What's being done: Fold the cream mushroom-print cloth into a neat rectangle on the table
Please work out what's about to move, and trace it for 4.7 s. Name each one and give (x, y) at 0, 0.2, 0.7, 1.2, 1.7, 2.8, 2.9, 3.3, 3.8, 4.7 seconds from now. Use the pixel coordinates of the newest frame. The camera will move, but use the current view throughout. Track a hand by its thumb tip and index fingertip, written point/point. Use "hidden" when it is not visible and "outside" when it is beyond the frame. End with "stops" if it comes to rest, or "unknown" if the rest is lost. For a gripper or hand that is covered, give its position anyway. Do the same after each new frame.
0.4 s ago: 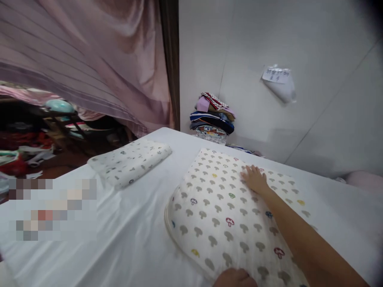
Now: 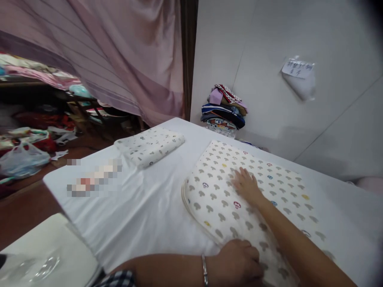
cream mushroom-print cloth: (247, 195) (249, 197) (252, 204) (252, 207) (249, 203) (245, 202) stops
left hand: outside/(253, 280) outside/(259, 276) (225, 255)/(227, 255) (183, 195)/(185, 198) (183, 197)/(184, 198) (182, 196)/(183, 199) (183, 196)/(183, 199) (182, 196)/(182, 200) (185, 196)/(183, 196) (184, 195)/(183, 194)
right hand: (234, 181)/(235, 173) (223, 209)/(222, 193) (223, 222)/(220, 206) (195, 203)/(192, 200) (190, 198)/(187, 201) (185, 200)/(184, 205) (186, 200)/(185, 204) (185, 202)/(185, 205) (191, 197)/(190, 200) (183, 203)/(183, 205)

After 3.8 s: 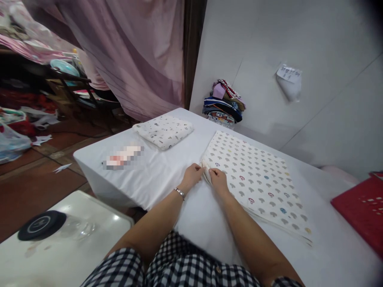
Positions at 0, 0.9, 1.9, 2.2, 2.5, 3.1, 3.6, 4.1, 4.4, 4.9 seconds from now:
left hand: (204, 169)/(202, 170) (203, 169)/(202, 169) (200, 170)/(196, 165) (200, 168)/(195, 164) (202, 169)/(195, 164) (201, 169)/(195, 164) (201, 169)/(197, 164) (203, 177)/(198, 170) (215, 176)/(210, 174) (250, 208)/(247, 206)
right hand: (211, 170)/(208, 173) (204, 174)/(202, 176) (257, 211)/(249, 208) (312, 233)/(305, 230) (321, 237)/(318, 242) (306, 231)/(313, 242) (304, 232)/(310, 239) (315, 243)/(318, 241) (302, 230)/(296, 227) (273, 219)/(267, 216)

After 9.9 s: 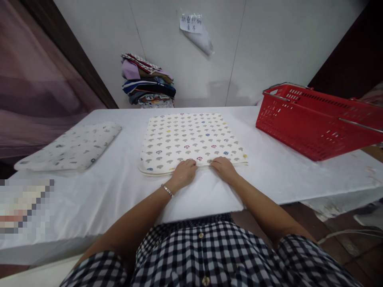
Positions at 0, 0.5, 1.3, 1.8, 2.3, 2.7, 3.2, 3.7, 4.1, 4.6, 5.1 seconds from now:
left hand: (194, 170)/(196, 171) (196, 167)/(197, 168) (195, 166)/(196, 169) (193, 168)/(196, 168) (192, 168)/(195, 170) (192, 170)/(196, 166) (192, 170)/(196, 161) (176, 170)/(182, 165) (151, 175)/(158, 169) (146, 179)/(150, 174) (150, 175)/(150, 175)
right hand: (212, 165)/(210, 166) (212, 166)/(210, 167) (213, 166)/(210, 164) (214, 166)/(211, 164) (214, 167)/(210, 164) (213, 168)/(209, 165) (200, 168)/(197, 165) stops

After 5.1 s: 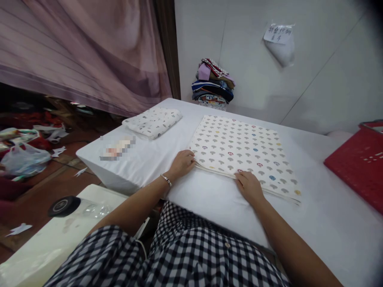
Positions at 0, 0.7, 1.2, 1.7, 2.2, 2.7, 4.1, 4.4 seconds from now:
left hand: (194, 162)/(194, 163) (201, 166)/(202, 166) (209, 168)/(209, 171) (205, 168)/(209, 167) (203, 170)/(207, 170) (198, 166)/(202, 165) (194, 168)/(200, 165) (197, 165)/(201, 164)

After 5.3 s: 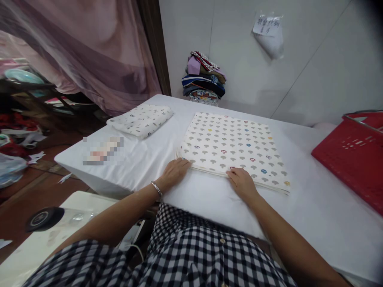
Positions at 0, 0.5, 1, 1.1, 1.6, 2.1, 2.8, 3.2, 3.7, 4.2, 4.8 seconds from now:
cream mushroom-print cloth: (231, 145) (231, 144) (230, 144) (230, 144) (230, 144) (230, 144) (225, 141) (223, 141) (224, 140) (223, 141) (226, 142)
left hand: (186, 168)/(192, 164) (196, 167)/(201, 166) (197, 166)/(198, 169) (197, 167)/(198, 169) (203, 172)/(204, 170) (204, 169)/(201, 172) (204, 172)/(206, 165) (204, 167)/(208, 165) (206, 168)/(209, 164) (206, 168)/(209, 165) (202, 168)/(208, 165)
right hand: (230, 176)/(226, 173) (223, 173)/(218, 169) (217, 173)/(215, 172) (218, 173)/(215, 172) (218, 172)/(213, 171) (216, 173)/(213, 171) (215, 171)/(212, 167) (220, 172)/(218, 169) (292, 185)/(289, 191) (286, 187)/(290, 193) (286, 188)/(286, 192)

